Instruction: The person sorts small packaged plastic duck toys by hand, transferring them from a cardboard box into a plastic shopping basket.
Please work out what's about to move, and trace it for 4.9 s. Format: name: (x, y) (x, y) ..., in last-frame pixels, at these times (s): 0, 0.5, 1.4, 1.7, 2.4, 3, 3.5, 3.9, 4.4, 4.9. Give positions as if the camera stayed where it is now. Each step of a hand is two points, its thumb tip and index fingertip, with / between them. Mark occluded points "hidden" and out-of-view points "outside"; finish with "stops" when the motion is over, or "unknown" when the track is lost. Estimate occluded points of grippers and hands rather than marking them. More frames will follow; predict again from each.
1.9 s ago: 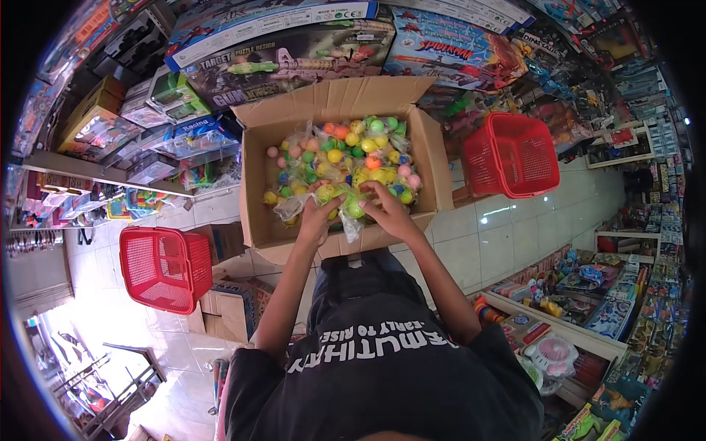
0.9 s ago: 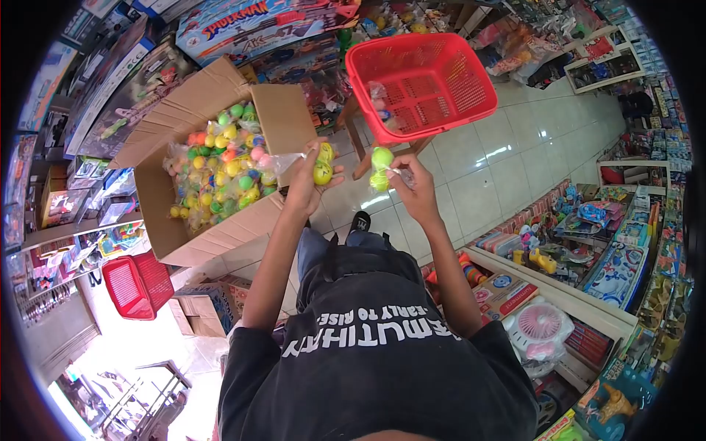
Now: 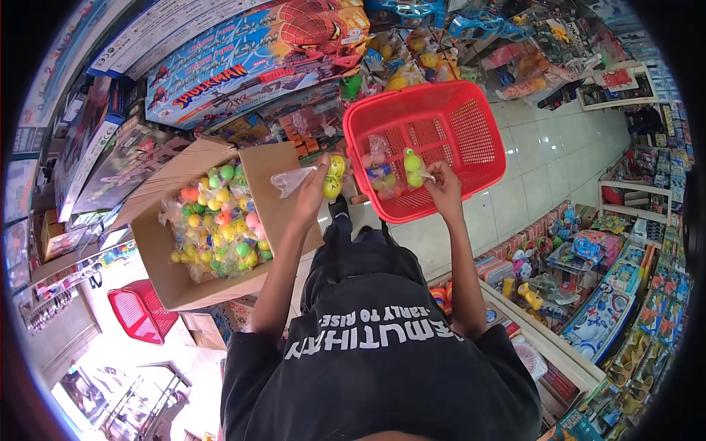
bagged lime-green duck toy: (414, 169) (397, 147) (375, 146) (371, 148) (375, 144) hidden hidden hidden hidden hidden
bagged yellow duck toy with dark markings: (333, 178) (340, 172) (343, 193) (347, 186) (363, 159) (391, 124) (397, 130) (373, 131) (372, 133) (369, 137)
left hand: (325, 158)/(343, 158) (327, 153)/(341, 161) (329, 184)/(332, 182) (335, 176)/(334, 175) (357, 149)/(355, 142) (400, 122)/(386, 122) (378, 139)/(370, 128) (383, 161)/(367, 151) (384, 154)/(364, 135) (384, 159)/(362, 144)
right hand: (427, 177)/(431, 175) (410, 144)/(406, 138) (378, 146)/(369, 139) (379, 151)/(368, 145) (379, 151)/(365, 139) (397, 134)/(376, 113) (402, 138)/(407, 127) (387, 132)/(386, 121) (386, 137)/(376, 124) (387, 146)/(375, 130)

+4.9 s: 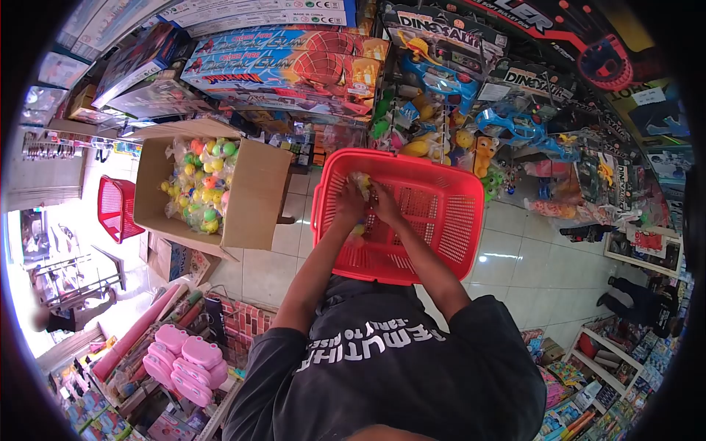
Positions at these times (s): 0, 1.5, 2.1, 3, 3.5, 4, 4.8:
bagged yellow duck toy: hidden hidden hidden (172, 207) (172, 202) (169, 194) (167, 191)
left hand: (365, 209)/(354, 185) (273, 301)/(274, 301) (254, 306)/(257, 305) (141, 231)/(141, 227) (151, 212)/(148, 197) (148, 206)/(150, 197) (142, 199)/(150, 197)
right hand: (373, 199)/(370, 179) (312, 267)/(314, 264) (254, 278)/(259, 274) (182, 209)/(176, 202) (154, 200)/(155, 191) (163, 192)/(164, 184) (162, 200)/(166, 187)

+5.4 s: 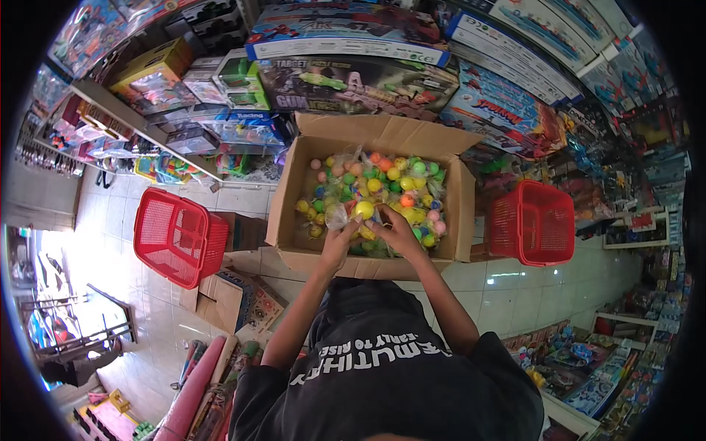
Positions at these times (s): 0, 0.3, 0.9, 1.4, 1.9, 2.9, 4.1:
bagged yellow duck toy: (346, 224) (370, 227) (459, 267) (499, 272) (527, 223) (536, 213) (506, 244)
bagged yellow duck toy: (365, 216) (392, 224) (492, 276) (535, 291) (549, 243) (506, 249) (517, 250)
left hand: (357, 219)/(357, 209) (393, 229)/(391, 218) (483, 274)/(482, 263) (517, 271)/(514, 266) (541, 216)/(539, 217) (547, 207)/(544, 207) (509, 244)/(510, 236)
right hand: (370, 222)/(370, 211) (402, 235)/(403, 225) (499, 286)/(497, 281) (533, 299)/(534, 296) (549, 252)/(553, 250) (517, 257)/(508, 254) (514, 247)/(509, 238)

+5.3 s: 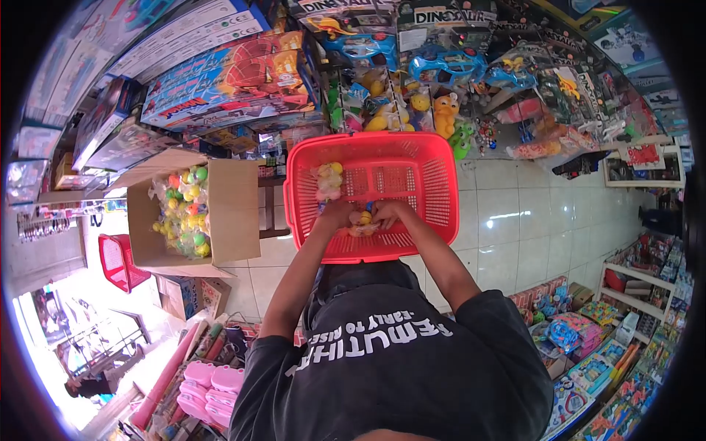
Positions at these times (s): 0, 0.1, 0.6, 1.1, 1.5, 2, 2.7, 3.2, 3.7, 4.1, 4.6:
bagged yellow duck toy: (361, 217) (361, 218) (348, 222) (333, 227) stops
bagged pink duck toy: (211, 225) (211, 225) (211, 225) (211, 225) (211, 225) (211, 225) (211, 225) (211, 225) (211, 225) (208, 226) (182, 225)
left hand: (348, 227)/(354, 211) (349, 224)/(354, 206) (294, 283)/(301, 278) (284, 300)/(285, 296) (255, 312)/(257, 308) (231, 302)/(234, 297) (158, 215)/(158, 210) (168, 211)/(166, 199) (170, 227)/(169, 212) (163, 223)/(165, 218) (156, 224)/(158, 211)
right hand: (371, 226)/(372, 221) (374, 225)/(375, 218) (319, 245)/(314, 235) (299, 276)/(300, 272) (310, 272)/(315, 270) (235, 284)/(245, 286) (196, 188)/(190, 181) (181, 187)/(180, 177) (162, 221)/(164, 212) (205, 236)/(204, 223) (182, 229)/(184, 221)

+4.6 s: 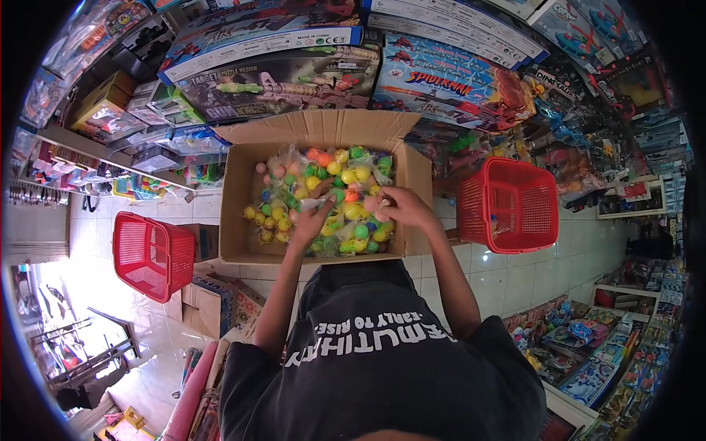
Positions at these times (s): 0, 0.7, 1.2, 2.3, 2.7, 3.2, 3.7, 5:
bagged pink duck toy: (376, 207) (345, 205) (377, 228) (518, 272) (528, 243) (508, 211) (480, 218) (485, 219)
bagged green duck toy: (333, 196) (326, 214) (356, 224) (500, 265) (508, 231) (509, 205) (514, 191) (489, 205)
left hand: (334, 198)/(333, 183) (342, 215)/(341, 196) (373, 218)/(376, 212) (506, 275)/(504, 268) (510, 232)/(510, 230) (512, 200)/(512, 197) (515, 189)/(515, 184) (488, 208)/(492, 199)
right hand: (383, 210)/(384, 202) (346, 207)/(339, 201) (386, 233)/(387, 214) (527, 275)/(521, 265) (536, 243)/(531, 236) (515, 213)/(515, 207) (487, 224)/(482, 218) (491, 212)/(488, 198)

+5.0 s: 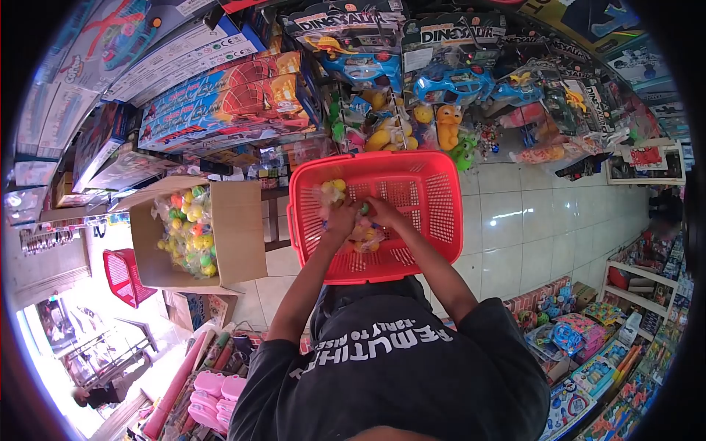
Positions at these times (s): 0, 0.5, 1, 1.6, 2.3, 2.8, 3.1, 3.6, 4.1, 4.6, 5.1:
left hand: (352, 216)/(360, 203) (356, 226)/(354, 207) (355, 226)/(356, 205) (355, 228)/(357, 205) (354, 231)/(355, 210) (316, 299)/(323, 289) (304, 307)/(305, 301) (285, 330)/(284, 327) (271, 329)/(275, 326) (170, 306)/(172, 303) (165, 260)/(165, 253)
right hand: (364, 218)/(363, 200) (363, 219)/(365, 201) (364, 220)/(368, 205) (368, 235)/(368, 235) (374, 235)/(380, 228) (345, 263)/(348, 256) (291, 330)/(293, 325) (322, 287)/(328, 284) (269, 299)/(274, 294) (182, 283)/(184, 283) (203, 252)/(196, 234)

